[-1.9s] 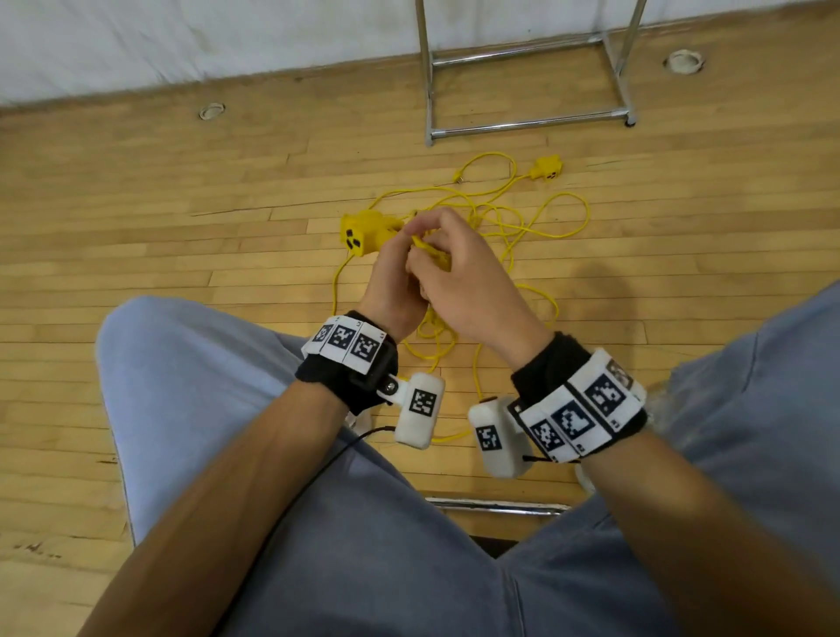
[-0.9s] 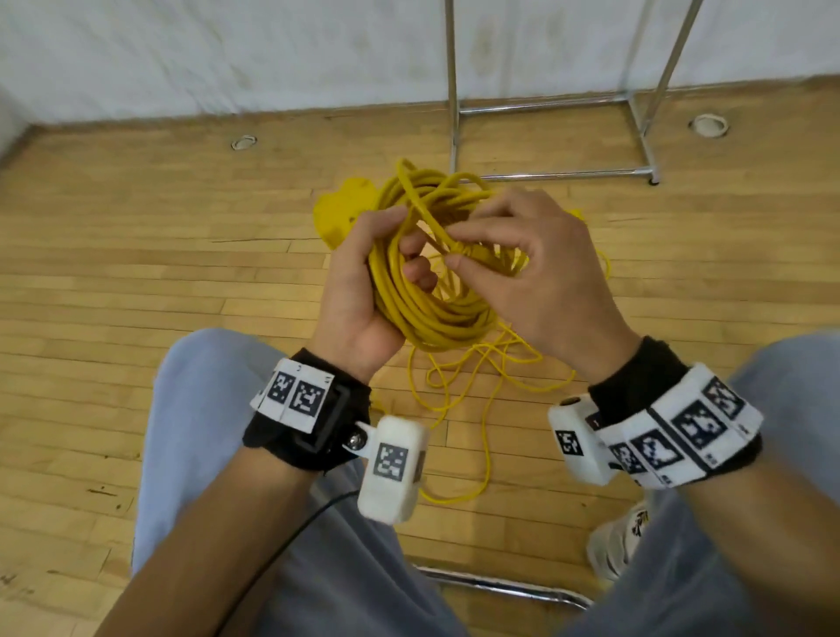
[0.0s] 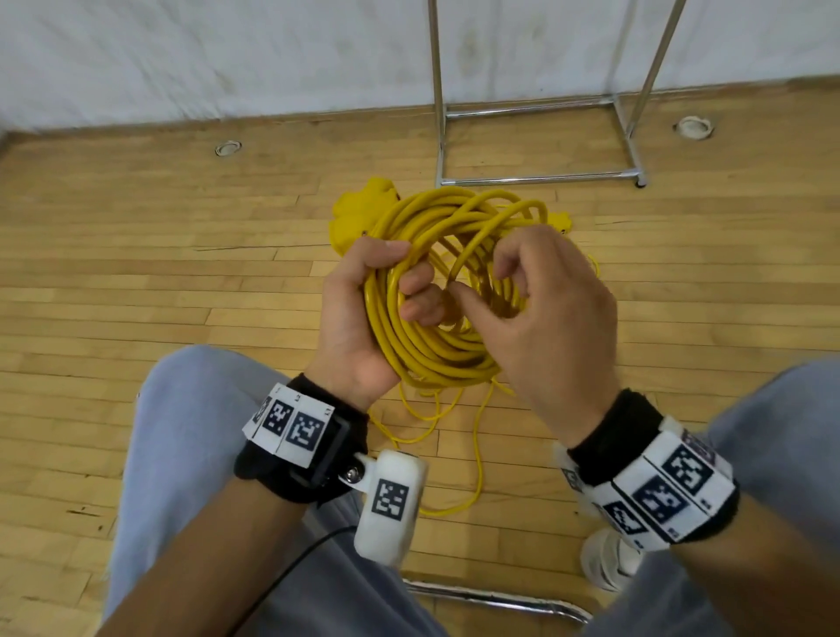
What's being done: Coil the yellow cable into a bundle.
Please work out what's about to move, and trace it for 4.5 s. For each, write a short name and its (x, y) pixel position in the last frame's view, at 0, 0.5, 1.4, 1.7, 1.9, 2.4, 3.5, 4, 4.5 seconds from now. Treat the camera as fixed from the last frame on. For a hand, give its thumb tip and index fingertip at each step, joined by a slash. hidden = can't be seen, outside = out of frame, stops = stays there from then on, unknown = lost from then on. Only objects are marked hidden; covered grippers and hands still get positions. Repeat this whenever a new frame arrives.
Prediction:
coiled yellow extension cable: (444, 282) (456, 288) (480, 332) (479, 358) (460, 366) (445, 385) (457, 363) (447, 356) (486, 342)
left hand: (418, 249)/(427, 253) (399, 246)/(426, 256) (423, 280)/(453, 290) (433, 306)/(460, 315) (419, 313)/(445, 320) (405, 341)/(426, 344) (437, 328)/(419, 333) (438, 321)/(438, 325) (473, 320)/(457, 324)
right hand: (462, 280)/(506, 273) (541, 264)/(505, 270) (509, 321)/(475, 339) (565, 288)/(586, 299) (562, 269)/(564, 300) (600, 218)/(576, 255) (549, 232)/(559, 240) (457, 358)/(453, 326) (488, 334)/(552, 261)

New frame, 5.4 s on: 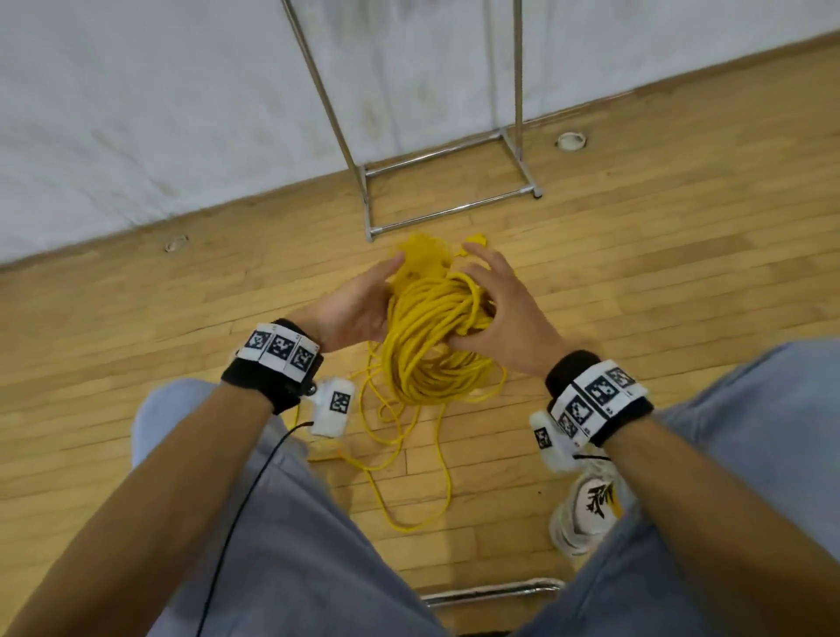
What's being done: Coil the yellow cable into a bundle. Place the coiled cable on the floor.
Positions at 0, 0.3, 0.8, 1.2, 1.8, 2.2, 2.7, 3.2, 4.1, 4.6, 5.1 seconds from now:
coiled yellow extension cable: (433, 335) (446, 335) (443, 333) (455, 337) (458, 381) (463, 330) (511, 255) (624, 177) (597, 363) (592, 364) (589, 361)
left hand: (417, 264)/(437, 295) (428, 262)/(442, 284) (404, 279)/(423, 295) (403, 307)/(434, 327) (403, 309)/(452, 357) (451, 333)/(451, 316) (481, 256)/(481, 248) (587, 186)/(592, 190) (585, 359)/(587, 355) (584, 365)/(567, 362) (569, 359)/(552, 343)
right hand: (441, 340)/(445, 282) (451, 343)/(454, 275) (445, 335)/(456, 264) (454, 331)/(465, 288) (446, 378)/(439, 329) (452, 311)/(475, 283) (499, 241)/(530, 217) (607, 166)/(614, 158) (594, 359)/(620, 342) (589, 367)/(613, 336) (586, 378)/(589, 327)

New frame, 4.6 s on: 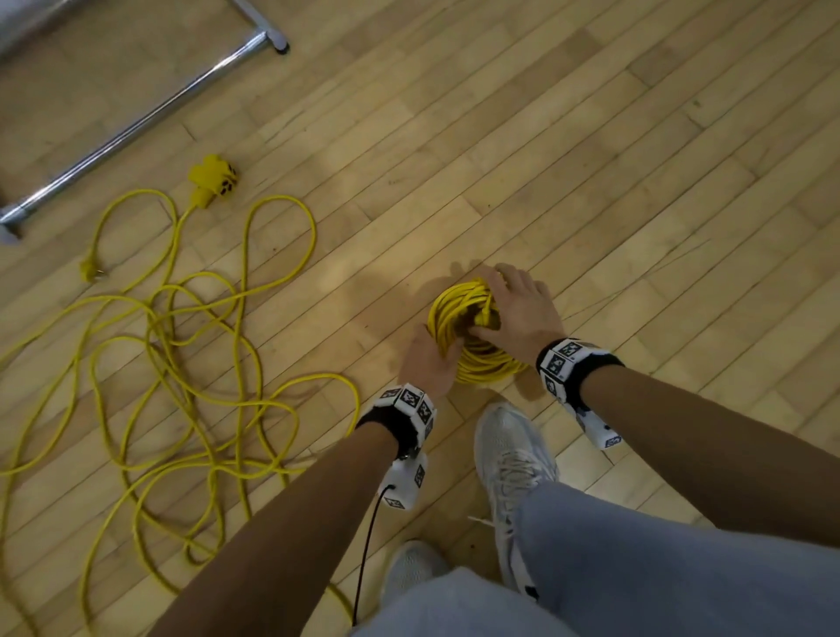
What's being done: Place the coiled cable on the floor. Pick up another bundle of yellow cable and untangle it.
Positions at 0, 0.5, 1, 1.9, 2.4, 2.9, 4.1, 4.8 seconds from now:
tangled yellow extension cable: (190, 381) (190, 381) (190, 381) (190, 381) (190, 381) (171, 461) outside outside
left hand: (461, 336)/(436, 335) (437, 346)/(402, 321) outside outside outside outside unknown
right hand: (469, 332)/(484, 268) (472, 361)/(448, 280) (170, 86)/outside outside (304, 634)/(301, 574) (300, 564)/(312, 540) outside unknown

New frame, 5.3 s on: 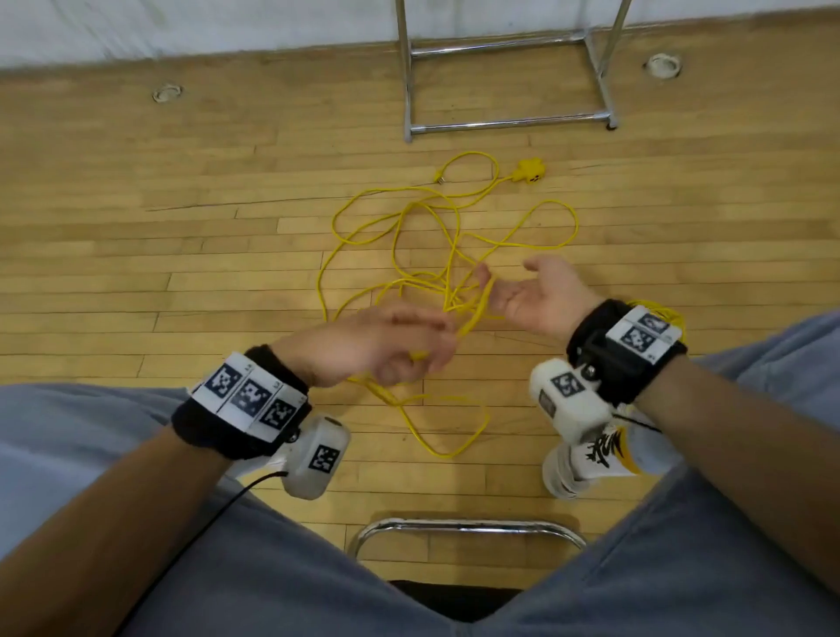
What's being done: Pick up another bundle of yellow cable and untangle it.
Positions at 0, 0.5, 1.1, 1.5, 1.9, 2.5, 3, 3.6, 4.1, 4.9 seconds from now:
tangled yellow extension cable: (440, 289) (420, 288) (451, 286) (460, 291) (468, 292) (465, 261) (475, 255) (438, 269) (459, 251) (427, 284)
left hand: (452, 334)/(429, 358) (411, 234)/(451, 268) (479, 303)/(451, 350) (463, 282)/(462, 330) (498, 309)/(499, 352) (456, 161)/(475, 165) (497, 207)/(502, 258) (393, 176)/(424, 178) (474, 262)/(486, 282) (408, 165)/(439, 181)
right hand: (509, 269)/(481, 276) (428, 302)/(412, 301) (528, 266)/(503, 272) (496, 303)/(498, 303) (521, 238)/(510, 235) (469, 231)/(459, 237) (491, 167)/(483, 167) (435, 238)/(422, 227) (479, 175)/(461, 185) (448, 210)/(428, 221)

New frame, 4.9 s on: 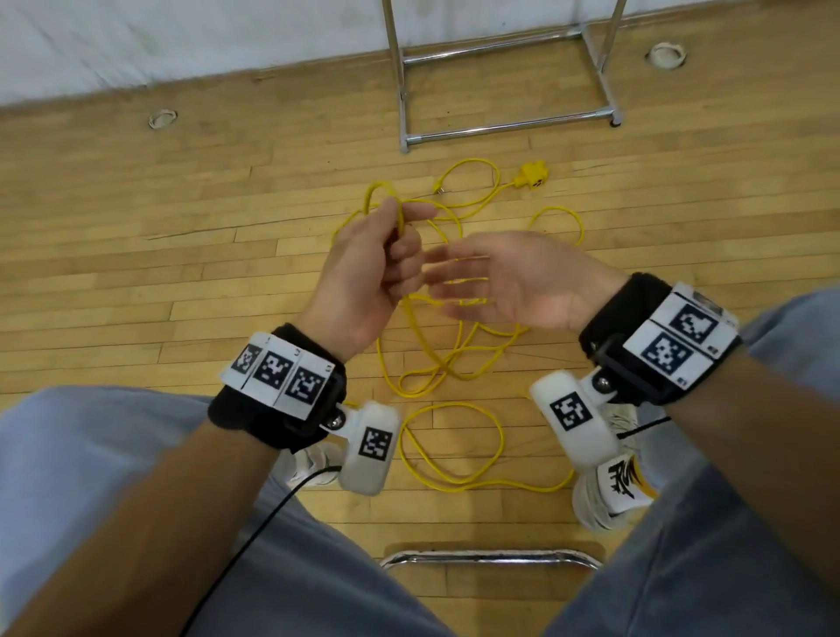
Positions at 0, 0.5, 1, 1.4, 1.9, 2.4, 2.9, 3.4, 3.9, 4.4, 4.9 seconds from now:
tangled yellow extension cable: (427, 322) (457, 324) (439, 325) (458, 330) (452, 323) (460, 327) (468, 343) (457, 338) (455, 331) (457, 333) (427, 358)
left hand: (396, 203)/(431, 219) (464, 279)/(486, 303) (393, 210)/(414, 216) (482, 299)/(481, 312) (402, 211)/(440, 237) (460, 247)/(475, 269) (450, 248)/(484, 292) (402, 224)/(432, 232) (468, 272)/(471, 312) (422, 244)/(446, 270) (396, 217)/(413, 227)
right hand: (443, 249)/(423, 259) (467, 222)/(451, 230) (424, 297)/(406, 296) (506, 219)/(474, 233) (430, 283)/(411, 283) (491, 235)/(465, 232) (461, 241)/(445, 233) (440, 327)/(427, 321) (486, 225)/(465, 228) (439, 278)/(420, 260) (432, 320)/(420, 319)

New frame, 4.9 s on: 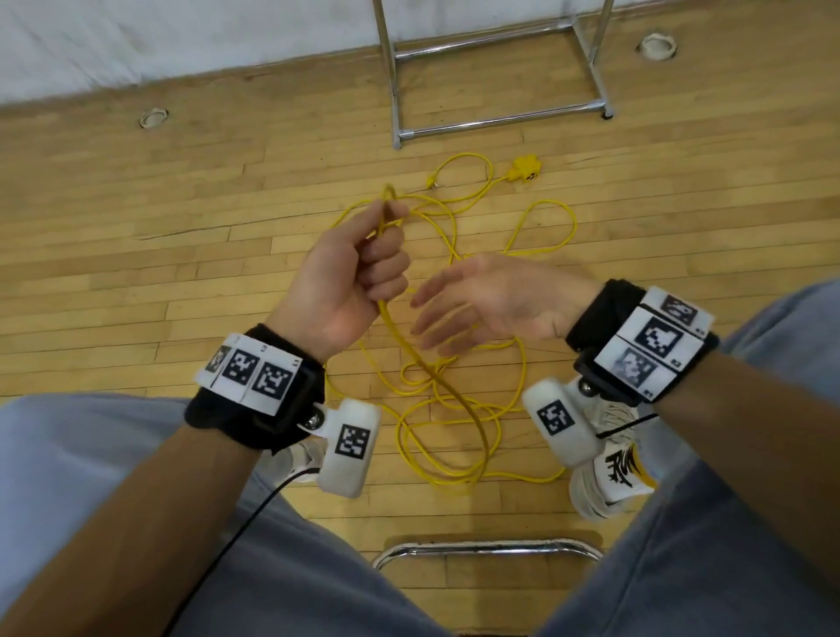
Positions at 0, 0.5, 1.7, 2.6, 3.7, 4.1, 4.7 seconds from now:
tangled yellow extension cable: (420, 348) (453, 331) (462, 334) (438, 340) (462, 348) (454, 334) (438, 331)
left hand: (387, 208)/(403, 218) (475, 314)/(493, 353) (478, 284)/(496, 350) (472, 300)/(484, 325) (472, 324)/(481, 344) (414, 261)/(435, 281) (454, 274)/(459, 288)
right hand: (424, 311)/(412, 310) (492, 207)/(477, 206) (465, 231)/(450, 239) (499, 223)/(467, 242) (489, 247)/(458, 257) (428, 278)/(415, 294) (470, 258)/(451, 267)

